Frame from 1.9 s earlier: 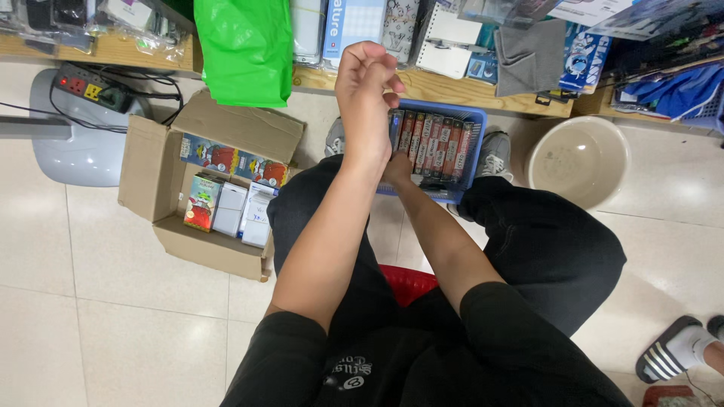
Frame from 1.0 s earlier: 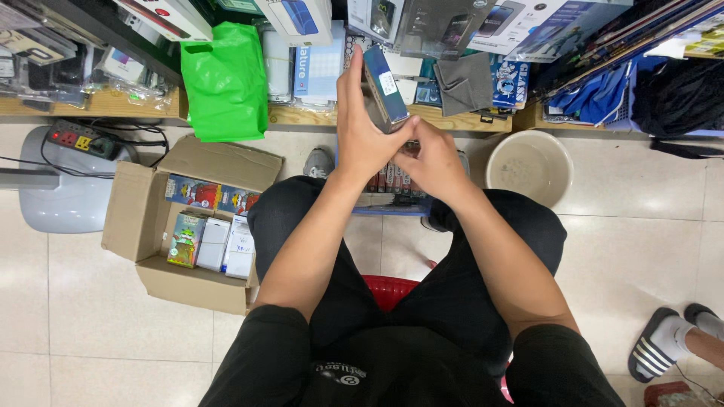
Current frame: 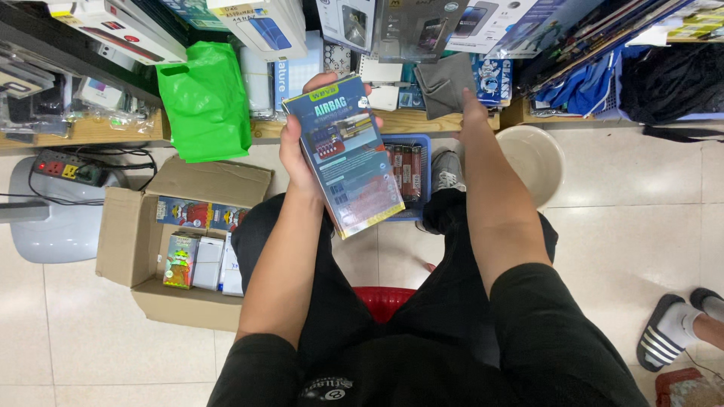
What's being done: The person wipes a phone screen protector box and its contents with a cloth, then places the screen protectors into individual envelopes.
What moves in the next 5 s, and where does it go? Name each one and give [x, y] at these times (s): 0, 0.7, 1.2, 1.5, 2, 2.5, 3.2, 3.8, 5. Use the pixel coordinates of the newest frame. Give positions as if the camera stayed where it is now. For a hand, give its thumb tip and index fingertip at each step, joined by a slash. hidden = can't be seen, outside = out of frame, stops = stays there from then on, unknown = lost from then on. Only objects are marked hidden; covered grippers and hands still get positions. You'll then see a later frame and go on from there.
cartoon-printed screen protector box: [345, 155] [343, 167] [359, 192] [360, 201] [315, 140] [356, 211] [355, 163] [324, 143] [329, 140]
grey cleaning cloth: [443, 85] [475, 82] [370, 139] [372, 122] [334, 200] [366, 137] [405, 128] [373, 153] [378, 154]
left hand: [292, 120]/[336, 79] [287, 115]/[352, 93] [335, 124]/[357, 99] [331, 112]/[366, 107] [254, 102]/[306, 73] [320, 120]/[364, 111] [294, 114]/[344, 89] [267, 102]/[270, 94] [284, 99]/[285, 91]
right hand: [466, 88]/[477, 107] [499, 68]/[498, 70] [368, 183]/[362, 169] [346, 177]/[340, 130] [339, 243]/[308, 222] [347, 196]/[337, 150] [407, 144]/[393, 114] [373, 177]/[369, 136] [364, 171]/[373, 130]

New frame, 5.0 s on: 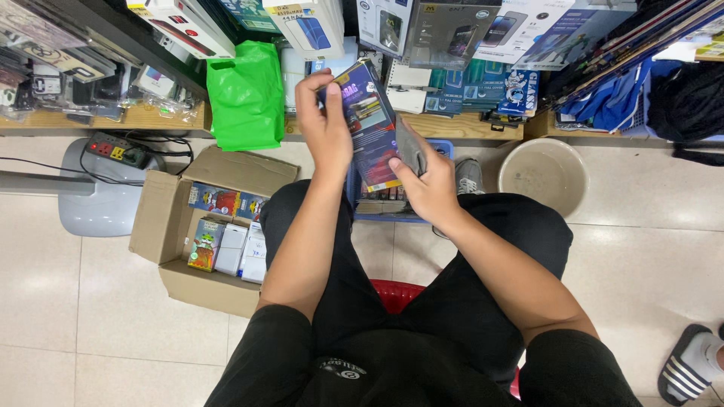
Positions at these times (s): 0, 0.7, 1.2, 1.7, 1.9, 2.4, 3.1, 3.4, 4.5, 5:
cartoon-printed screen protector box: [366, 127] [335, 106] [386, 206] [348, 122] [344, 118] [384, 197] [322, 109] [377, 138] [407, 158] [329, 105]
grey cleaning cloth: [408, 147] [412, 156] [409, 120] [360, 204] [394, 185] [401, 112] [425, 153] [452, 113] [447, 115] [415, 149]
left hand: [331, 86]/[332, 80] [300, 80]/[295, 59] [365, 116]/[401, 105] [296, 84]/[336, 64] [291, 77]/[329, 55] [358, 110]/[388, 100] [256, 75]/[300, 56] [335, 85]/[367, 72] [376, 112]/[397, 100] [270, 92]/[297, 77]
right hand: [395, 160]/[407, 122] [441, 144]/[431, 138] [377, 185]/[368, 133] [354, 245]/[329, 225] [419, 177]/[398, 163] [375, 160]/[366, 121] [468, 131]/[446, 130] [495, 108]/[465, 90] [455, 120]/[439, 88] [445, 142]/[429, 145]

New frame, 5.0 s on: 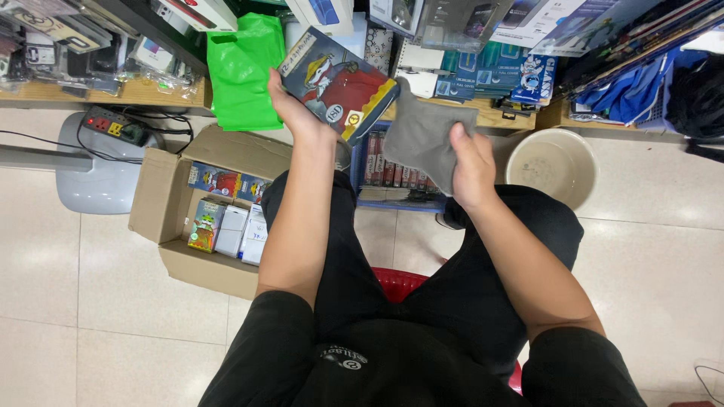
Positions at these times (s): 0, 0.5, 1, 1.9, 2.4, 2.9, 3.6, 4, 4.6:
cartoon-printed screen protector box: [336, 86] [365, 92] [361, 89] [371, 72] [396, 100] [425, 130] [423, 127] [402, 116] [385, 104]
grey cleaning cloth: [425, 136] [430, 89] [418, 101] [464, 116] [445, 114] [459, 92] [465, 97] [491, 92] [486, 74]
left hand: [274, 70]/[304, 55] [304, 75]/[335, 67] [299, 74]/[324, 67] [374, 81]/[358, 52] [418, 130]/[416, 136] [441, 132]/[436, 103] [439, 130]/[431, 103] [404, 101]/[396, 87] [383, 86]/[371, 76]
right hand: [458, 129]/[440, 132] [403, 139]/[416, 99] [399, 158]/[404, 113] [509, 105]/[493, 93] [421, 181]/[402, 145] [458, 131]/[448, 91] [456, 115]/[445, 89] [520, 67]/[498, 81] [516, 84]/[508, 87]

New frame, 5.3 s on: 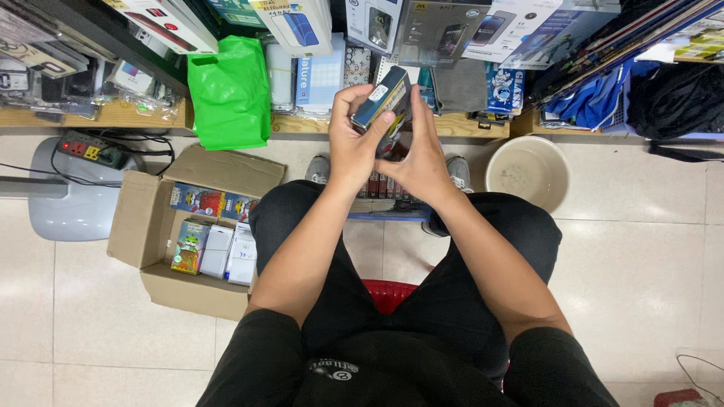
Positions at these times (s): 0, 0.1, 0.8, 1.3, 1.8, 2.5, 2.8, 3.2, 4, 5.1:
cartoon-printed screen protector box: [386, 107] [396, 105] [399, 121] [404, 123] [417, 124] [415, 122] [398, 111] [397, 110] [408, 120] [401, 116]
stack of white screen protector envelopes: hidden hidden hidden hidden hidden hidden [398, 103] [398, 108] [418, 129] [434, 118]
left hand: [389, 112]/[368, 87] [405, 126]/[375, 81] [412, 147]/[396, 89] [410, 152]/[406, 88] [422, 159]/[407, 87] [427, 155]/[406, 90] [415, 140]/[376, 71] [410, 135]/[373, 74] [425, 150]/[408, 119] [412, 148]/[411, 93]
right hand: [369, 161]/[419, 85] [375, 154]/[421, 77] [416, 128]/[417, 110] [419, 122]/[423, 119] [451, 118]/[440, 119] [448, 104]/[446, 88] [428, 132]/[424, 126] [426, 126]/[420, 122] [416, 143]/[427, 140] [451, 125]/[454, 123]

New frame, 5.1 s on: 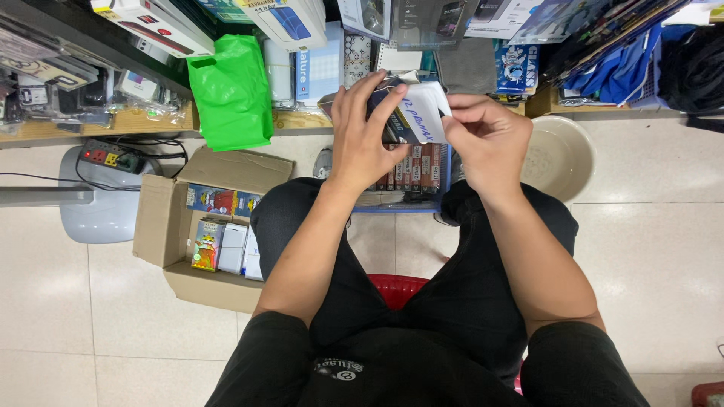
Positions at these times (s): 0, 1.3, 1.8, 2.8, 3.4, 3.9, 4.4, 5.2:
cartoon-printed screen protector box: [394, 111] [365, 122] [376, 160] [358, 152] hidden hidden hidden hidden
stack of white screen protector envelopes: [425, 112] [509, 78] [476, 92] [422, 124] [398, 92] [399, 91] [402, 86] [407, 79]
left hand: [409, 142]/[400, 87] [331, 130]/[344, 66] [387, 140]/[357, 130] [407, 147]/[427, 129] [396, 118]/[388, 90] [393, 112]/[390, 93] [388, 103]/[385, 90] [370, 93]/[380, 92]
right hand: [445, 119]/[447, 116] [563, 51]/[573, 23] [520, 59]/[541, 48] [431, 91]/[449, 47] [415, 101]/[423, 95] [419, 94]/[422, 91] [426, 86]/[429, 83] [438, 81]/[439, 78]

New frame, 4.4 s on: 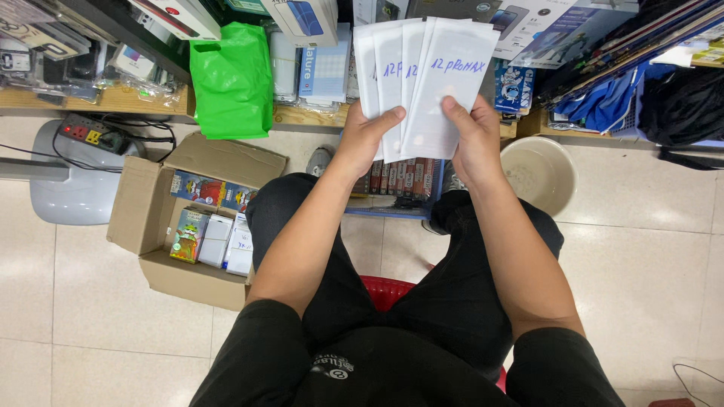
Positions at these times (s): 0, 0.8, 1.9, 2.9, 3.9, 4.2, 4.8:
stack of white screen protector envelopes: [423, 88] [429, 82] [408, 125] [399, 176] stops
white envelope marked 12 Pro Max with screen protector: hidden hidden hidden [402, 88] [438, 101] [431, 106] [432, 111]
left hand: [403, 104]/[399, 92] [387, 92]/[394, 93] [400, 99]/[355, 75] [376, 83]/[366, 65] [428, 127]/[429, 122] [420, 135]/[419, 123] [425, 144]/[427, 130]
right hand: [443, 91]/[445, 89] [454, 88]/[454, 86] [404, 133]/[408, 120] [402, 96]/[402, 88] [445, 88]/[448, 84] [435, 94]/[437, 89] [436, 96]/[441, 88]

